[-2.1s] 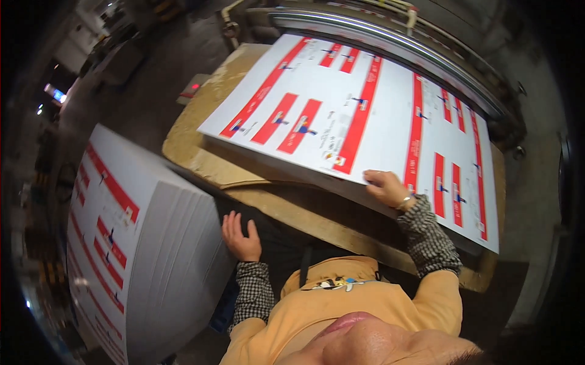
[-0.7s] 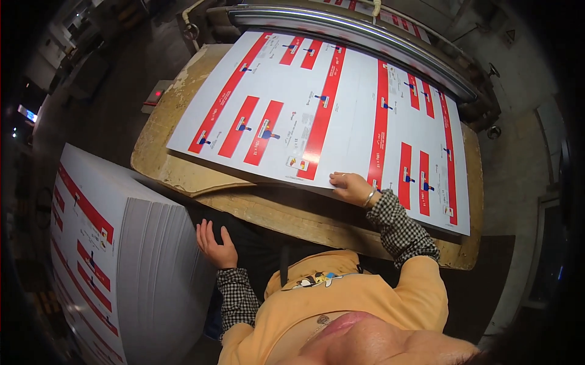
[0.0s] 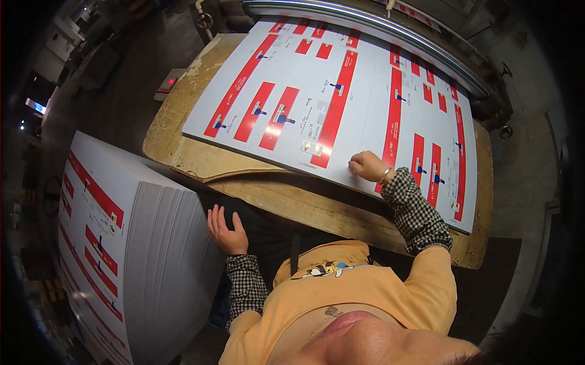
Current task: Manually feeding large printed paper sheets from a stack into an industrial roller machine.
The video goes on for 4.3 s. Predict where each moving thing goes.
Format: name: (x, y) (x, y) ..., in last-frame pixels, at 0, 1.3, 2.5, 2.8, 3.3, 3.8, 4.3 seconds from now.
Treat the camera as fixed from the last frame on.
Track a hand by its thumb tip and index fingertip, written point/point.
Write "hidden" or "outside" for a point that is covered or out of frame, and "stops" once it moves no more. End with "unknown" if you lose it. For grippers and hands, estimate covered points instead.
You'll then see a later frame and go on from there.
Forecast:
red and white printed sheet: hidden hidden (360, 115) (361, 98) (368, 80) (374, 42) hidden
red and white printed sheet: hidden hidden hidden hidden (337, 162) (361, 97) (364, 105)
right hand: (350, 171)/(350, 164) (345, 180)/(348, 176) (340, 183)/(338, 161) (345, 164)/(343, 157) (347, 139)/(352, 133) (361, 159)/(355, 150) (352, 173)/(347, 164)

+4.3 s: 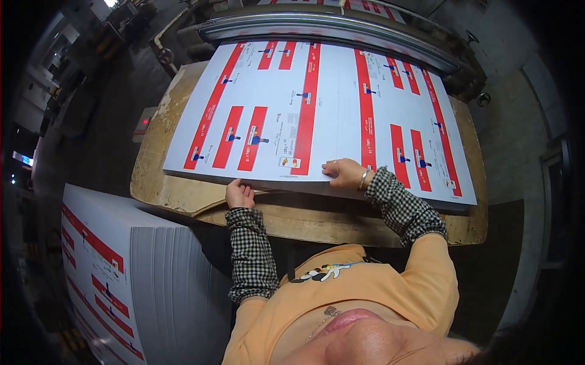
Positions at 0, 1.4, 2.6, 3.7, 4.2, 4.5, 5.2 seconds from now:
thin stack of printed sheets: (320, 185) (342, 108) (333, 84) (341, 107) (341, 106) (337, 105) (321, 171)
left hand: (237, 175)/(238, 182) (276, 159)/(278, 154) (150, 127)/(153, 133) (232, 158)/(235, 157) (293, 173)/(296, 174) (294, 174)/(295, 176) (293, 172)/(295, 168)
right hand: (332, 177)/(326, 169) (462, 194)/(456, 193) (488, 172)/(479, 174) (483, 202)/(474, 218) (469, 195)/(462, 209) (459, 186)/(460, 191) (334, 159)/(334, 159)

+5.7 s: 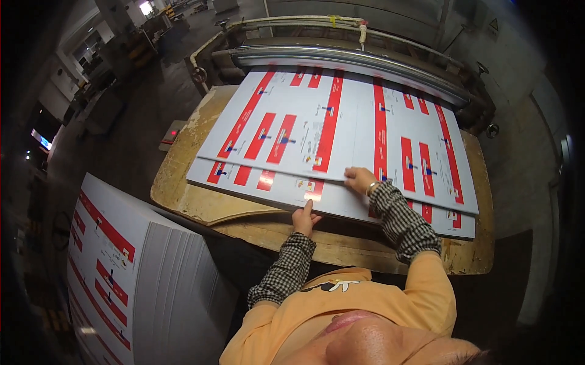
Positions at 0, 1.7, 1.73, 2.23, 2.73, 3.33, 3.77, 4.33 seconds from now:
red and white printed sheet: hidden (350, 151) (351, 148) (354, 139) (354, 95) hidden hidden hidden
red and white printed sheet: hidden hidden hidden hidden (347, 157) (351, 136) (355, 102) hidden
red and white printed sheet: hidden hidden hidden hidden hidden hidden (351, 161) (353, 139)
right hand: (346, 183)/(347, 180) (337, 211)/(333, 194) (338, 207)/(335, 197) (340, 208)/(338, 201) (335, 215)/(331, 195) (340, 203)/(337, 195) (330, 219)/(328, 191) (340, 208)/(335, 197)

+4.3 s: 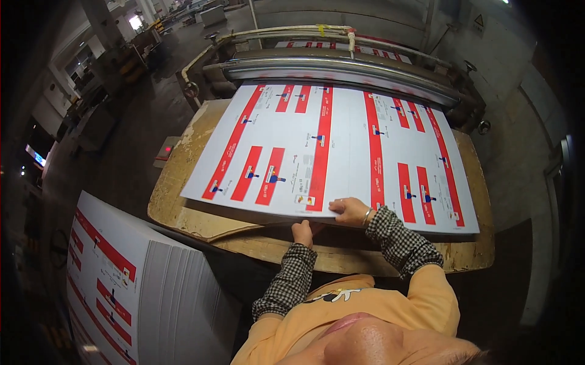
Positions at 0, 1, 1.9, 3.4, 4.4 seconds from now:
red and white printed sheet: hidden (341, 142) (349, 90) hidden hidden
right hand: (338, 216)/(331, 206) (336, 211)/(331, 202) (337, 204)/(331, 198) (342, 215)/(338, 206) (340, 205)/(335, 198)

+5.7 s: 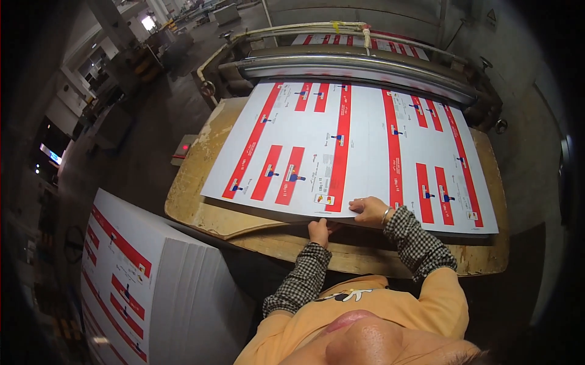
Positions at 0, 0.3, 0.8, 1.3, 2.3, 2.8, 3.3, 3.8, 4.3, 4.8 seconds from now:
red and white printed sheet: (364, 146) (364, 122) (360, 81) hidden hidden hidden hidden hidden hidden hidden
red and white printed sheet: hidden (347, 188) (358, 140) (367, 131) hidden hidden hidden hidden hidden hidden
red and white printed sheet: hidden hidden hidden (347, 205) (361, 147) (364, 106) hidden hidden hidden hidden
red and white printed sheet: hidden hidden hidden hidden hidden (362, 163) (361, 139) (367, 123) (367, 88) hidden
red and white printed sheet: hidden hidden hidden hidden hidden hidden hidden (348, 194) (361, 145) (359, 141)
right hand: (358, 215)/(352, 205) (349, 187)/(354, 182) (355, 198)/(349, 190) (354, 192)/(352, 184) (355, 218)/(351, 209) (349, 228)/(345, 200) (354, 207)/(350, 201) (351, 186)/(358, 174) (356, 209)/(353, 200) (351, 208)/(349, 201)

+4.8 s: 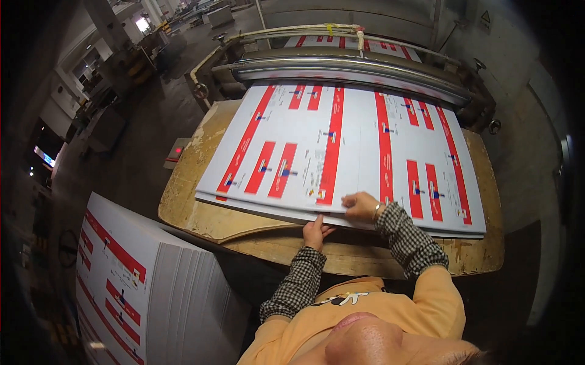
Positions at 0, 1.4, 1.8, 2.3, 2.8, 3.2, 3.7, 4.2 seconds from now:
red and white printed sheet: hidden (353, 181) (363, 147) (363, 149) (363, 102) hidden hidden hidden
red and white printed sheet: hidden hidden hidden hidden (359, 162) (358, 147) (354, 125) hidden
red and white printed sheet: hidden hidden hidden hidden hidden hidden (350, 185) (345, 150)
right hand: (347, 211)/(345, 204) (337, 212)/(337, 192) (350, 206)/(347, 202) (349, 217)/(346, 210) (354, 225)/(349, 208) (358, 216)/(353, 208) (345, 216)/(346, 195) (359, 209)/(354, 202)

